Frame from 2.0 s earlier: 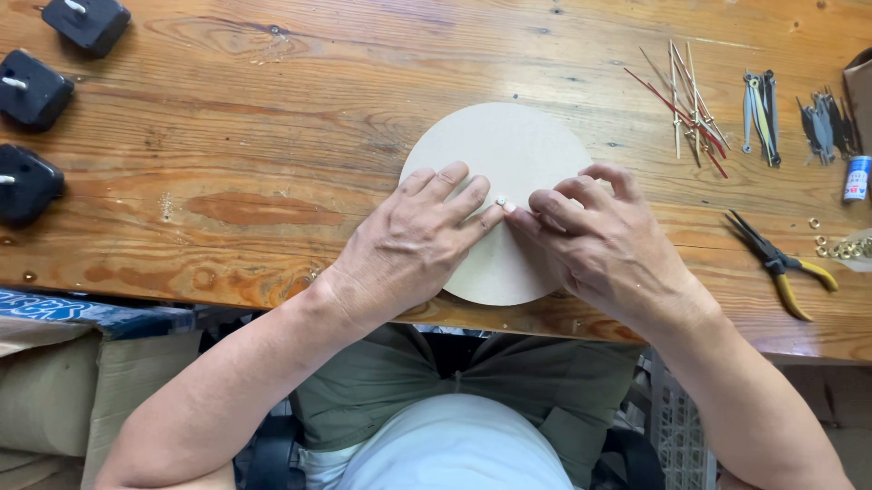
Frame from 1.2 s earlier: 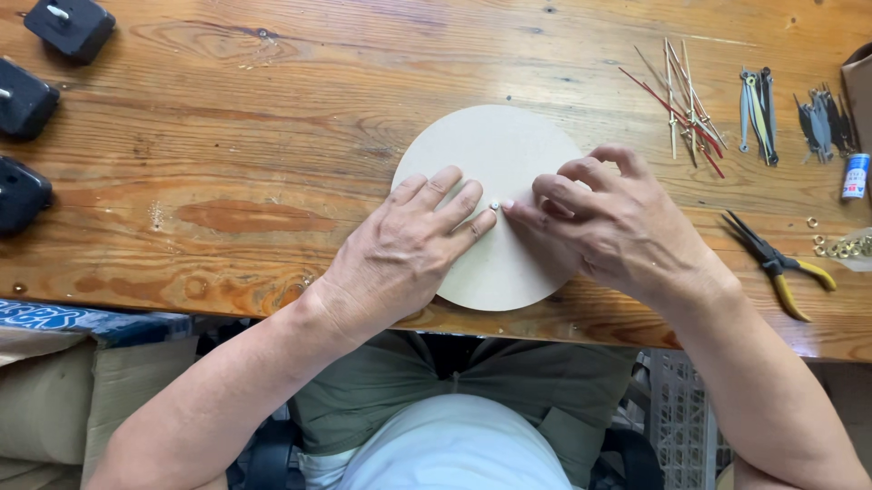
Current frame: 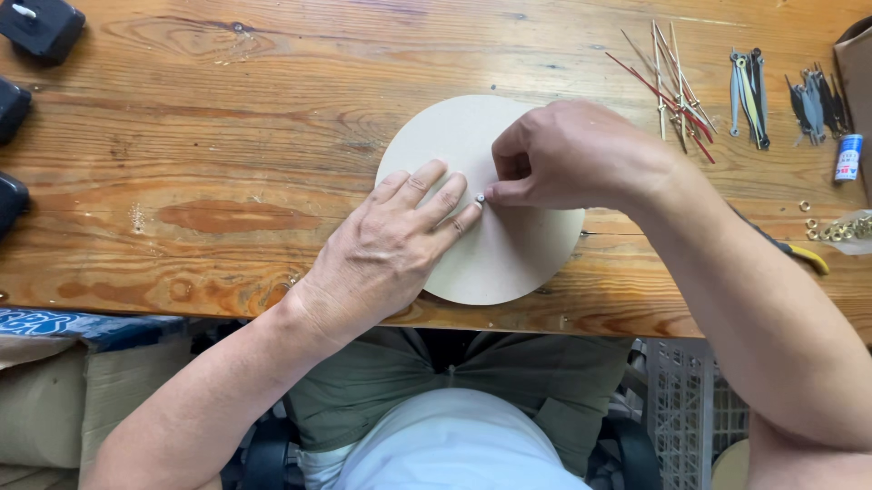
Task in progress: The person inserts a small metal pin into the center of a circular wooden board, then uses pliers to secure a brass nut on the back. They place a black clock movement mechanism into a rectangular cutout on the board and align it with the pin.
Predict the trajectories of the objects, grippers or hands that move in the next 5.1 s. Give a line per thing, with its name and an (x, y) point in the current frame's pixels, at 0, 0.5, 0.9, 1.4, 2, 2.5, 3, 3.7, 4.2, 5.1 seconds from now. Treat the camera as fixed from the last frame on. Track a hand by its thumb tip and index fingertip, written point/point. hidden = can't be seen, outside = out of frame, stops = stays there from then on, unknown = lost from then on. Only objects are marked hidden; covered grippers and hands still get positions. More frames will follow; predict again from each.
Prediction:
left hand: (438, 228)/(473, 205) (442, 227)/(475, 203) (433, 221)/(464, 202) (439, 213)/(468, 196) (511, 332)/(472, 207) (476, 303)/(461, 205) (487, 296)/(459, 196) (467, 275)/(468, 188) (464, 275)/(466, 189) (457, 258)/(474, 188)
right hand: (491, 193)/(529, 193) (500, 189)/(517, 191) (499, 192)/(528, 196) (491, 192)/(525, 198) (497, 189)/(523, 184) (491, 196)/(538, 191) (492, 195)/(537, 203) (494, 195)/(533, 215) (493, 198)/(529, 212) (494, 205)/(533, 221)

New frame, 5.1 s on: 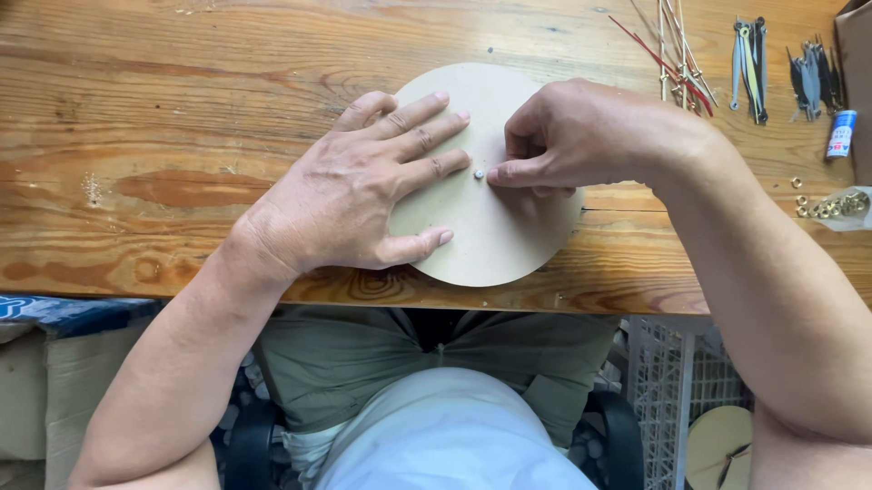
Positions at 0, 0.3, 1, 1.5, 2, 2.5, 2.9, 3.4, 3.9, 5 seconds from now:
left hand: (449, 234)/(468, 158) (446, 233)/(469, 159) (445, 231)/(470, 162) (447, 233)/(468, 169) (457, 243)/(467, 162) (450, 247)/(469, 167) (443, 246)/(467, 165) (440, 245)/(469, 163) (441, 246)/(469, 173) (427, 232)/(466, 166)
right hand: (488, 178)/(529, 195) (484, 181)/(524, 198) (488, 176)/(519, 198) (486, 181)/(518, 199) (486, 178)/(519, 198) (495, 177)/(511, 196) (488, 177)/(514, 195) (488, 176)/(508, 195) (489, 177)/(526, 194) (515, 196)/(501, 180)

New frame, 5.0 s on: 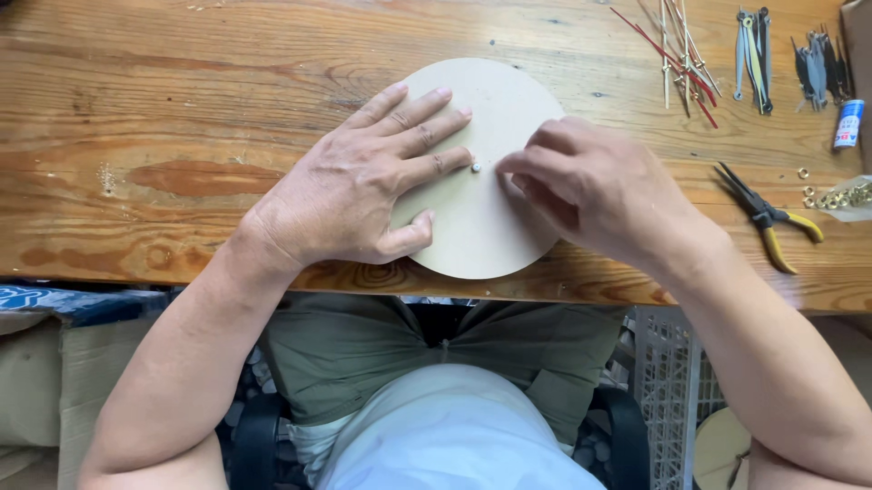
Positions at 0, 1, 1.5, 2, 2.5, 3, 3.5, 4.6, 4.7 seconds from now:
left hand: (431, 221)/(469, 155) (438, 214)/(464, 159) (432, 207)/(468, 158) (417, 203)/(469, 155) stops
right hand: (517, 185)/(503, 169) (534, 188)/(483, 172) (534, 192)/(478, 171) (517, 186)/(480, 168) (522, 190)/(475, 175) (526, 183)/(482, 156) (521, 183)/(479, 163) (528, 196)/(479, 174) (529, 199)/(478, 173)

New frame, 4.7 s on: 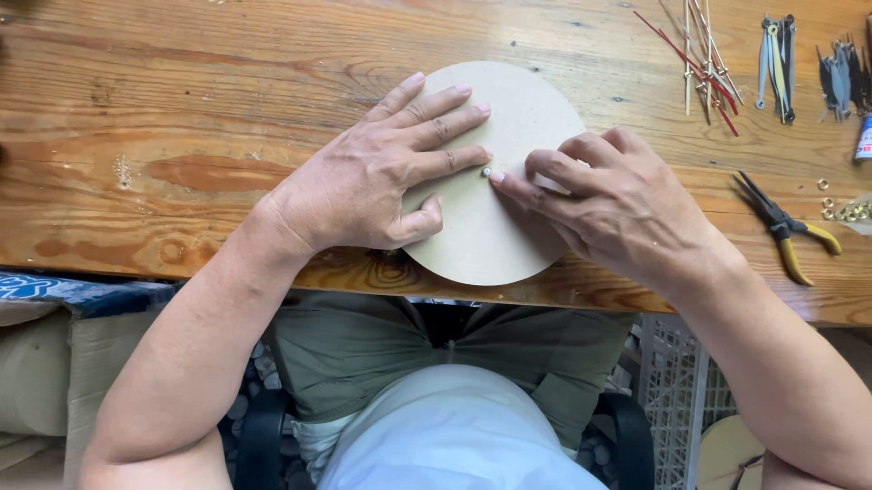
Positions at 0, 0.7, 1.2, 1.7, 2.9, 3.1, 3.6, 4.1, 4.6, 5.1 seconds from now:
round wooden board: (485, 171) (485, 171) (485, 171) (485, 171) (486, 173) (484, 175) (488, 180) (487, 184) (495, 181) (509, 176)
left hand: (434, 201)/(487, 159) (434, 200)/(488, 154) (435, 200)/(489, 155) (434, 200)/(486, 157) (441, 199)/(489, 142) (446, 192)/(488, 143) (464, 178)/(477, 163) (474, 178)/(465, 180) (440, 211)/(418, 123) (433, 212)/(472, 190)
right hand: (547, 203)/(497, 176) (535, 201)/(496, 175) (549, 200)/(497, 172) (538, 198)/(499, 163) (540, 167)/(607, 64) (559, 150)/(595, 83) (570, 145)/(571, 100) (567, 158)/(579, 104) (584, 146)/(585, 101) (618, 149)/(591, 116)

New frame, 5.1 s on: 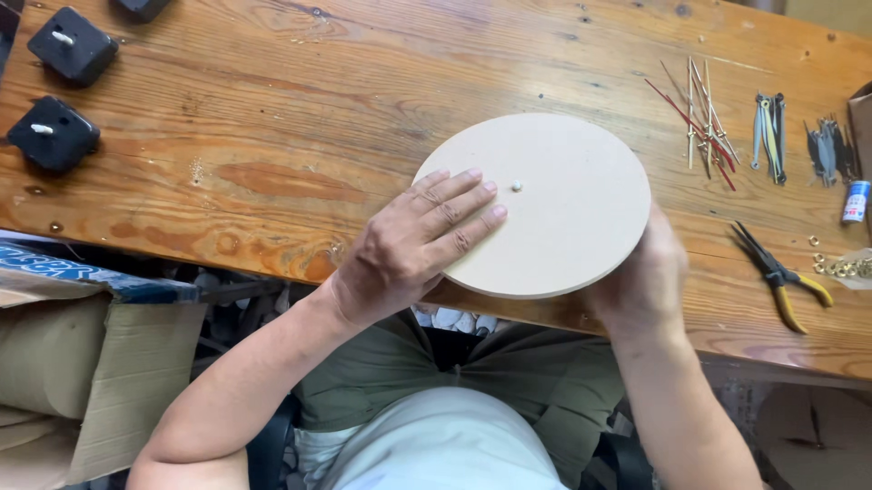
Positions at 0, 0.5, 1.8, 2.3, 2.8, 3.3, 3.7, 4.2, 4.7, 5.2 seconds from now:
round wooden board: (531, 204) (530, 206) (538, 207) (523, 199) (518, 204) (497, 197) (543, 170) (491, 208) (503, 223) (503, 225)
small brass nut: (516, 188) (510, 189) (517, 189) (506, 184) (517, 201) (504, 197) (557, 179) (505, 224) (518, 244) (517, 245)
black clock movement with white shaft: (516, 185) (511, 187) (523, 187) hidden hidden hidden hidden (597, 195) stops
left hand: (465, 229)/(500, 212) (455, 239)/(489, 217) (440, 237)/(482, 211) (444, 239)/(485, 216) (463, 254)/(497, 239) (461, 226)/(496, 233) (401, 281)/(389, 160) (474, 277)/(468, 222) (486, 295)/(484, 250) (472, 294)/(468, 238)
right hand: (627, 190)/(604, 162) (608, 192)/(594, 162) (572, 193)/(584, 158) (569, 202)/(590, 155) (622, 196)/(622, 170) (645, 203)/(652, 161) (641, 225)/(666, 180) (536, 254)/(549, 249) (527, 243)/(532, 248) (529, 252)/(539, 247)

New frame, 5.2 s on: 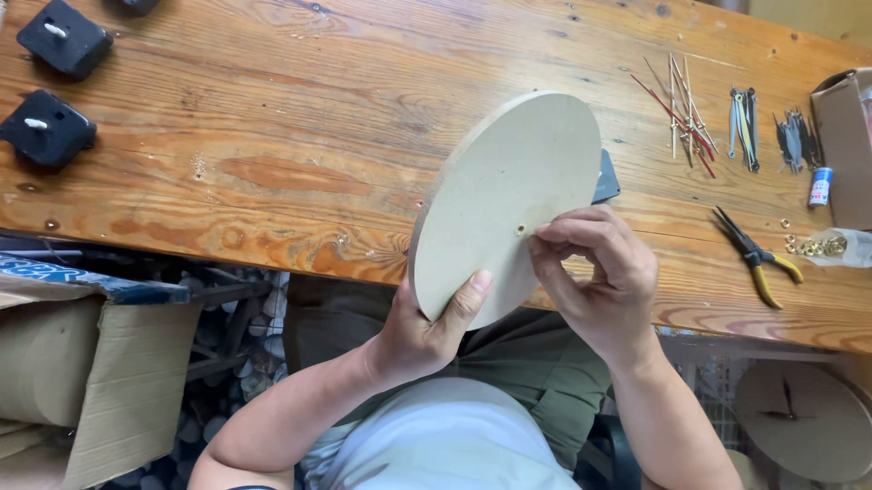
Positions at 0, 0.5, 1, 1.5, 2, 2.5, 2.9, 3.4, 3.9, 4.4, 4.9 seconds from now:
round wooden board: (507, 211) (516, 225) (519, 231) (507, 222) (511, 226) (516, 226) (520, 229) (539, 234) (512, 219) stops
small brass nut: (522, 229) (520, 232) (519, 235) (517, 238) (523, 244) (529, 250) (531, 255) (529, 248) (526, 241) stops
left hand: (479, 278)/(474, 224) (490, 293)/(482, 296) (484, 288)/(504, 263) (465, 268)/(481, 240) (471, 273)/(492, 244) (482, 288)/(501, 273) (487, 302)/(502, 264) (494, 305)/(513, 251) (481, 287)/(496, 246) (473, 281)/(490, 256) (475, 285)/(489, 253)
right hand: (533, 236)/(543, 230) (534, 255)/(531, 249) (549, 254)/(542, 250) (529, 361)/(523, 336) (543, 281)/(527, 255) (536, 261)/(545, 255) (537, 257)/(546, 254) (534, 261)/(545, 263) (550, 276)/(547, 246) (541, 303)/(496, 296) (516, 307)/(512, 251)

